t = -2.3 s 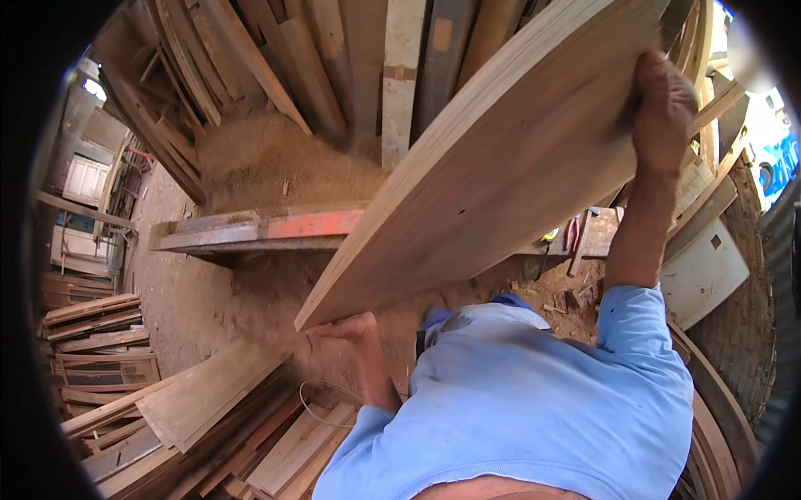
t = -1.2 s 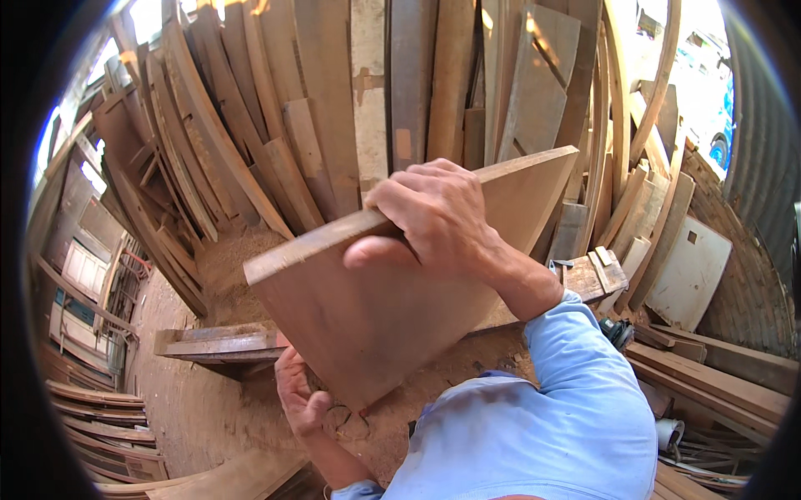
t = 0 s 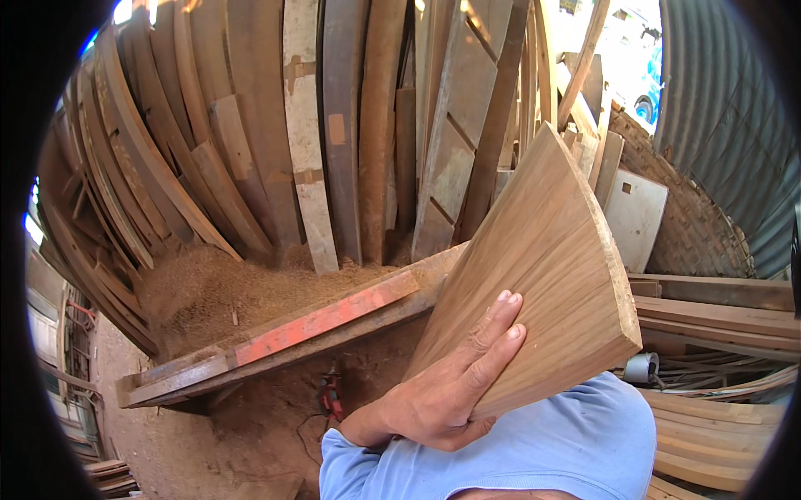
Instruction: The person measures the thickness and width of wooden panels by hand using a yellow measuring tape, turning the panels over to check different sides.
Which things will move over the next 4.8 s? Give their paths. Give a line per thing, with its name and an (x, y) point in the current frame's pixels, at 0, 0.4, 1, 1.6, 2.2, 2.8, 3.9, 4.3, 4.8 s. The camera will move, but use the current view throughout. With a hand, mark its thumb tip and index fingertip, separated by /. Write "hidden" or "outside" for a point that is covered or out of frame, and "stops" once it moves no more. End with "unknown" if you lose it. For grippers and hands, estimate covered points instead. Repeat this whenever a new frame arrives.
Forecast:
large wide wooden panel: (532, 275) (539, 281) (555, 281) (547, 274) (483, 190) (447, 188) (439, 211) (403, 228) (374, 242)
left hand: (491, 405)/(520, 322) (500, 410)/(538, 328) (502, 402)/(557, 317) (487, 381)/(523, 294) (413, 208)/(369, 179) (342, 115)/(299, 112) (406, 128)/(339, 101) (363, 141)/(317, 112) (331, 200)/(301, 150)
right hand: (604, 179)/(594, 164) (604, 181)/(596, 164) (602, 185)/(600, 164) (602, 194)/(605, 170) (602, 192)/(604, 180) (560, 257)/(549, 233) (501, 246)/(470, 228) (462, 276)/(449, 264) (432, 307)/(429, 278)

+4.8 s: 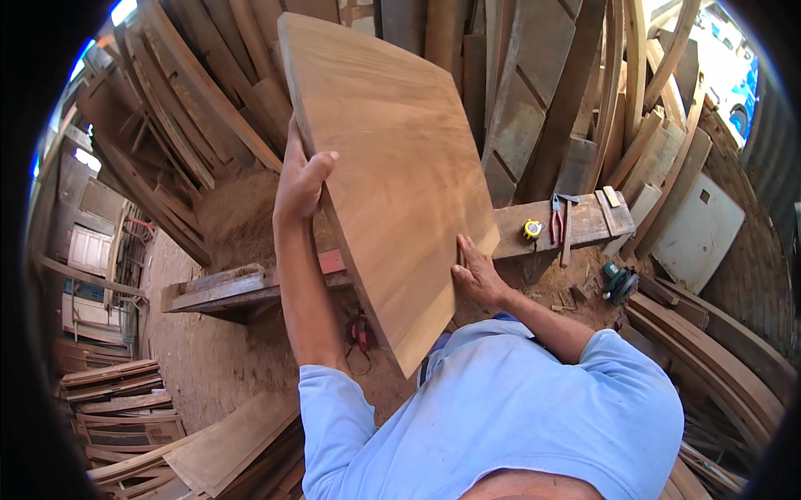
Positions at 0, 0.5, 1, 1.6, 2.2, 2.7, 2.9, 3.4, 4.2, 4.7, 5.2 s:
large wide wooden panel: (394, 194) (385, 179) (381, 234) (372, 305) (355, 328) (355, 343) (351, 365) (354, 420) (330, 444) (251, 397) (237, 369)
left hand: (333, 155)/(315, 103) (314, 264)/(290, 202) (300, 363)/(277, 349) (330, 421)/(333, 415) (318, 412)/(326, 409) (337, 454)/(341, 446) (358, 487)/(359, 476) outside outside (286, 497)/(298, 494) (228, 444)/(241, 445)
right hand: (455, 267)/(461, 236) (504, 174)/(509, 170) (490, 160)/(471, 170) (421, 224)/(428, 227) (400, 234)/(409, 231) (375, 251)/(383, 250) (362, 274)/(366, 271) (322, 347)/(322, 341) (286, 388)/(289, 381) (242, 327)/(246, 326) (239, 297)/(245, 291)

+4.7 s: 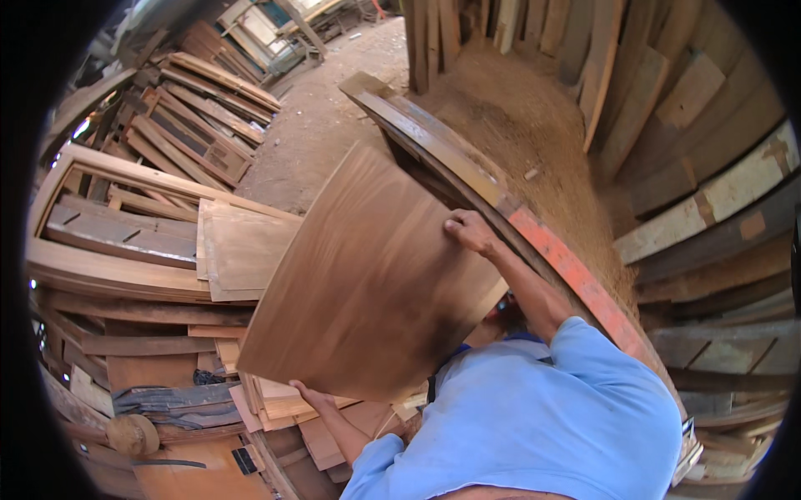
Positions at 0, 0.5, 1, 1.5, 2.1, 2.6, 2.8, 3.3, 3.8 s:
large wide wooden panel: (369, 281) (377, 231) (385, 241) (386, 249) (390, 247) (401, 246) (401, 248) (404, 239) (403, 235)
left hand: (290, 380)/(299, 374) (282, 270)/(292, 276) (306, 266)/(313, 280) (310, 262)/(314, 277) (315, 257)/(317, 267) (320, 256)/(322, 268) (321, 255)/(321, 268) (331, 256)/(335, 263) (345, 279)/(352, 285)
right hand: (447, 224)/(447, 224) (461, 183)/(469, 182) (452, 201)/(465, 198) (455, 206)/(471, 204) (464, 216)/(476, 204) (526, 242)/(541, 211) (525, 244)/(540, 218) (516, 255)/(533, 239) (474, 280)/(474, 287)

